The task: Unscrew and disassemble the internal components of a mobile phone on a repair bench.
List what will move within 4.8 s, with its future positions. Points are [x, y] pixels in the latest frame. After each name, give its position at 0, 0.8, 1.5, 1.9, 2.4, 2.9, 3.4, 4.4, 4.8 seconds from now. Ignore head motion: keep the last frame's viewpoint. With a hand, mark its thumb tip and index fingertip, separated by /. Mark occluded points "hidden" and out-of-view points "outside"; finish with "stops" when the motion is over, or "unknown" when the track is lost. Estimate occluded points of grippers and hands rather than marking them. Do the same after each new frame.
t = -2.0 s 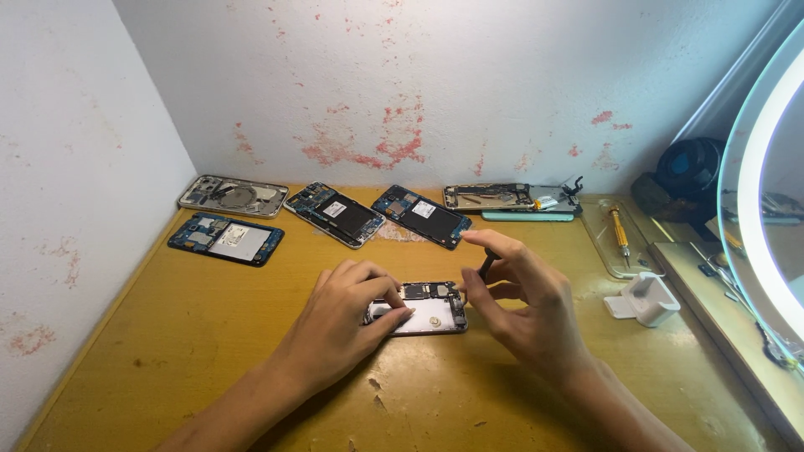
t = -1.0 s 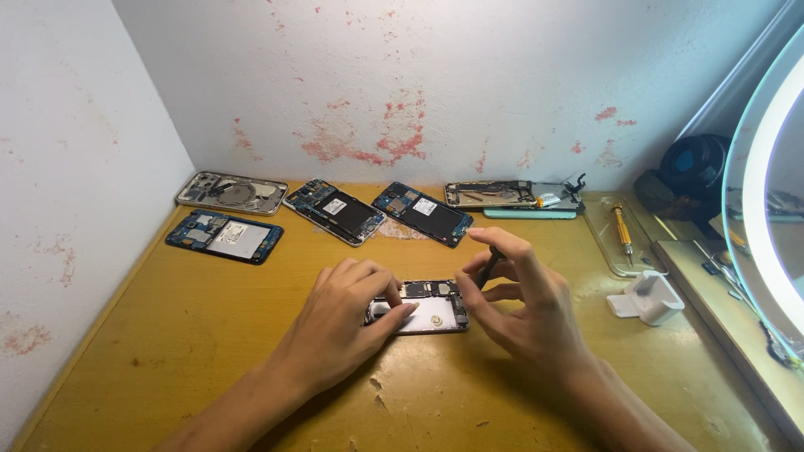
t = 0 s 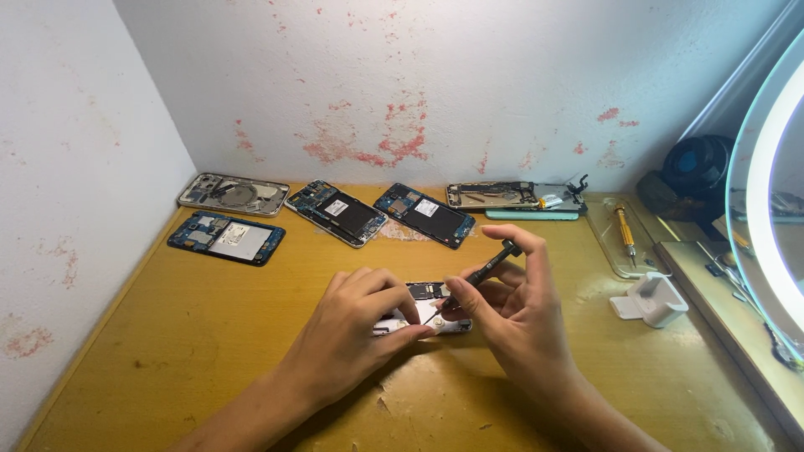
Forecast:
black precision screwdriver: [475, 279] [492, 271] [479, 276] [475, 280] [474, 283] [481, 272] [486, 270] stops
right hand: [457, 289]/[488, 232] [472, 272]/[498, 219] [473, 254]/[477, 222] [478, 254]/[470, 219] [473, 254]/[470, 223] [473, 269]/[474, 218] [463, 279]/[501, 218] [465, 278]/[489, 220] [465, 277]/[490, 221]

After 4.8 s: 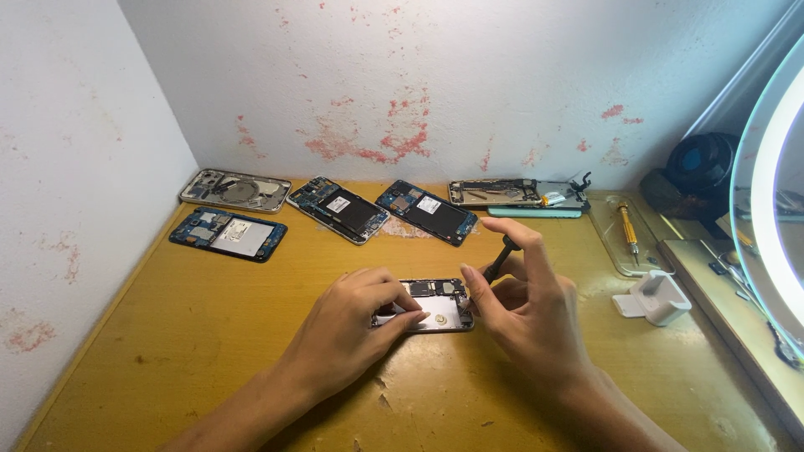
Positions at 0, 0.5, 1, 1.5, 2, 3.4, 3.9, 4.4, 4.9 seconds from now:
black precision screwdriver: [492, 271] [483, 280] [484, 277] [485, 277] [488, 276] [478, 285] [480, 279] [476, 281] [497, 275]
right hand: [467, 273]/[493, 217] [467, 287]/[466, 237] [471, 292]/[475, 231] [466, 289]/[473, 230] [466, 288]/[480, 226] [457, 295]/[480, 230] [461, 286]/[486, 229] [454, 291]/[482, 233] [474, 279]/[494, 222]

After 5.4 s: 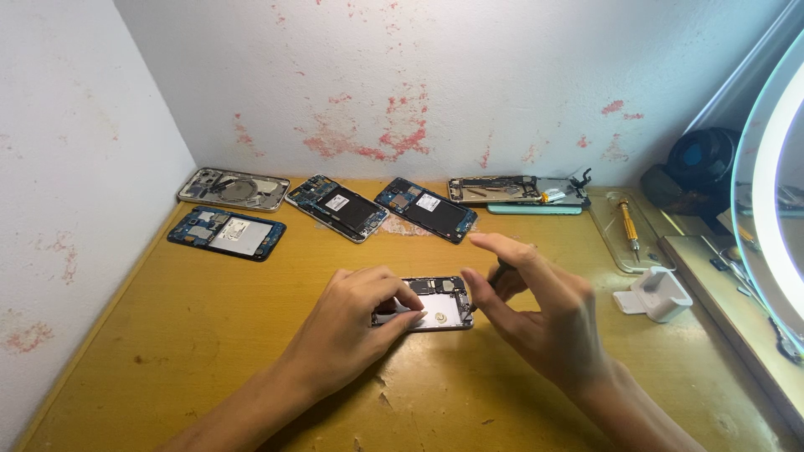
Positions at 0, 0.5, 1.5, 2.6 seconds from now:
black precision screwdriver: [491, 279] [479, 294] [481, 293] [491, 279]
right hand: [470, 277]/[478, 234] [489, 272]/[472, 231] [491, 274]/[474, 224] [471, 279]/[505, 222]

